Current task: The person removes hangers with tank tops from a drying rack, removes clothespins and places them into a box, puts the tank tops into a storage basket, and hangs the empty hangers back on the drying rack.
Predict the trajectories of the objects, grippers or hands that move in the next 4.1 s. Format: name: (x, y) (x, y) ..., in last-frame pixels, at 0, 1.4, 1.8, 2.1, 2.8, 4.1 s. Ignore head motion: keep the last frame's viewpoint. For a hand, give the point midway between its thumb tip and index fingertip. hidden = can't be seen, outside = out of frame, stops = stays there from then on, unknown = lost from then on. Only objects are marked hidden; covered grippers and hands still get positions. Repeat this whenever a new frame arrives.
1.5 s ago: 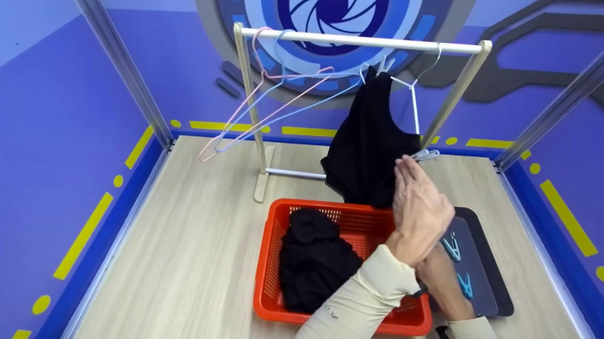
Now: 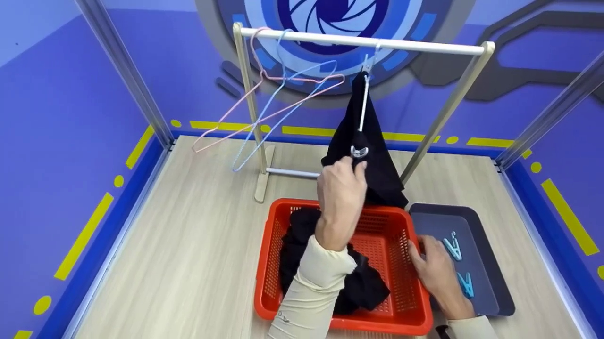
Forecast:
white wire hanger: (365, 102) (337, 122) (335, 166) (335, 191) (342, 211) (340, 221)
black tank top: (370, 153) (343, 160) (342, 181) (340, 194) (343, 200) (341, 201)
pale gray clothespin: (366, 66) (399, 88) (400, 145) (397, 180) (395, 211) (394, 219)
pale gray clothespin: (359, 152) (269, 166) (266, 191) (268, 208) (275, 221) (274, 231)
left hand: (362, 168) (275, 176) (270, 199) (272, 215) (279, 226) (276, 235)
right hand: (413, 244) (413, 244) (413, 243) (414, 243) (415, 245) (401, 222)

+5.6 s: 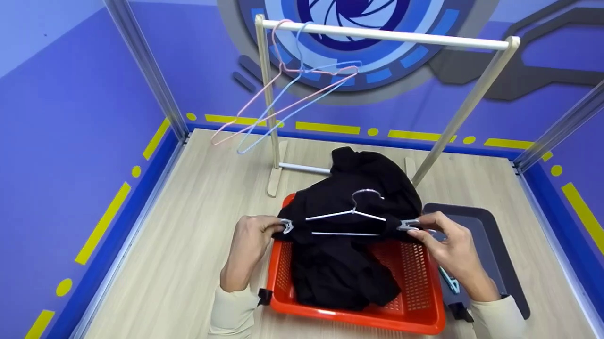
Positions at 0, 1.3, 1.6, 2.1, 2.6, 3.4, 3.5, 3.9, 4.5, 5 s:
pale gray clothespin: (409, 225) (420, 220) (424, 222) (438, 210) (450, 205) (443, 213) (442, 213) (435, 219) (432, 222) (432, 223)
right hand: (416, 232) (427, 227) (423, 227) (437, 216) (448, 209) (442, 216) (442, 217) (440, 222) (441, 227) (441, 228)

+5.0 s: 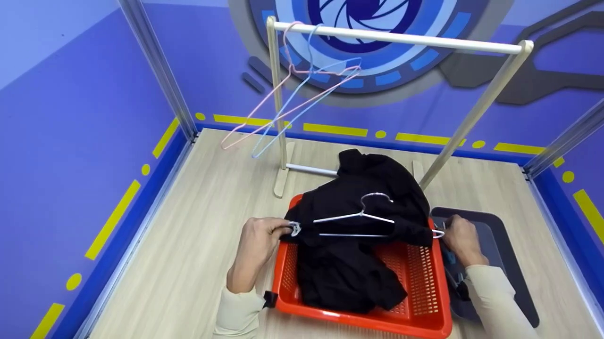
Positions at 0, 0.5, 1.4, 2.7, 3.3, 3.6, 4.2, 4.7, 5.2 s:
right hand: (449, 233) (451, 223) (422, 208) (312, 241) (295, 232) (292, 232) (293, 234) (293, 237) (289, 242)

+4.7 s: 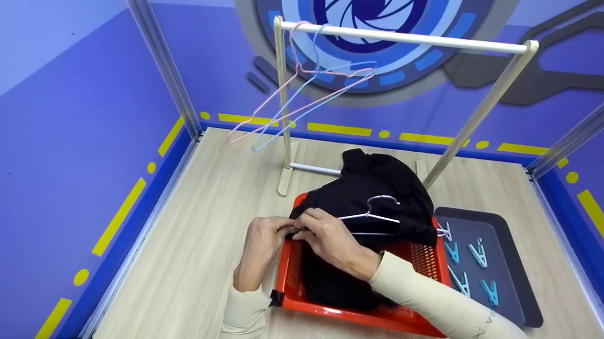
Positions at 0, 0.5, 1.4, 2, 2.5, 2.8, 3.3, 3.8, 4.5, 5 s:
pale gray clothespin: (296, 231) (296, 231) (325, 243) (355, 242) (385, 231) (403, 225) (445, 206) (465, 209) (471, 220) (469, 225)
right hand: (298, 235) (294, 239) (320, 249) (351, 246) (381, 236) (399, 227) (443, 208) (460, 209) (471, 222) (472, 227)

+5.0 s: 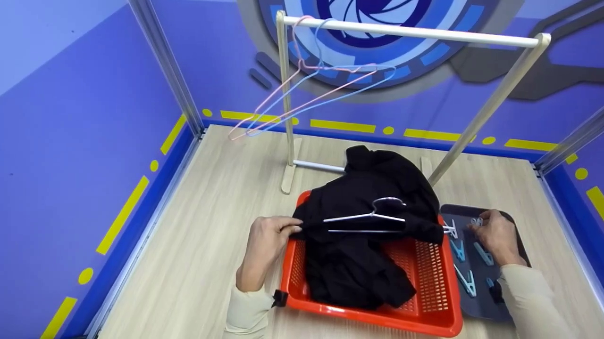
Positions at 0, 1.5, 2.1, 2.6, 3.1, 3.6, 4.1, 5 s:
white wire hanger: (374, 220) (374, 220) (374, 220) (370, 218) (384, 220) (418, 212) (428, 215) (412, 205)
left hand: (305, 227) (305, 227) (305, 227) (309, 227) (312, 224) (295, 219) (286, 216) (320, 232)
right hand: (478, 225) (459, 201) (410, 216) (402, 223) (415, 224) (449, 221) (457, 222) (446, 213)

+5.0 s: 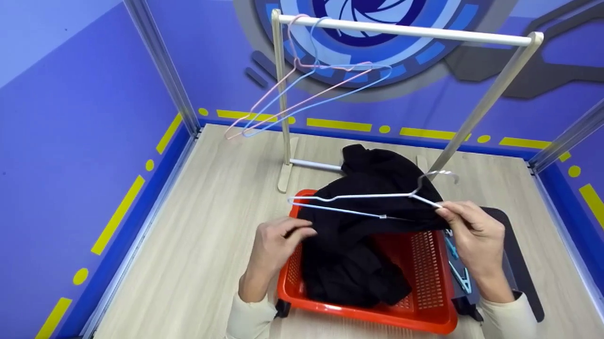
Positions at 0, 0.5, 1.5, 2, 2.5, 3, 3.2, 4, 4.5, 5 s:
white wire hanger: (408, 203) (393, 213) (359, 222) (350, 219) (342, 215) (326, 212) (320, 211) (299, 187) (301, 185) (303, 190)
left hand: (316, 230) (314, 213) (318, 215) (312, 215) (304, 213) (289, 211) (284, 211) (265, 209) (279, 216) (283, 219)
right hand: (441, 210) (425, 218) (397, 232) (412, 233) (431, 225) (453, 224) (457, 222) (448, 228) (408, 251) (400, 253)

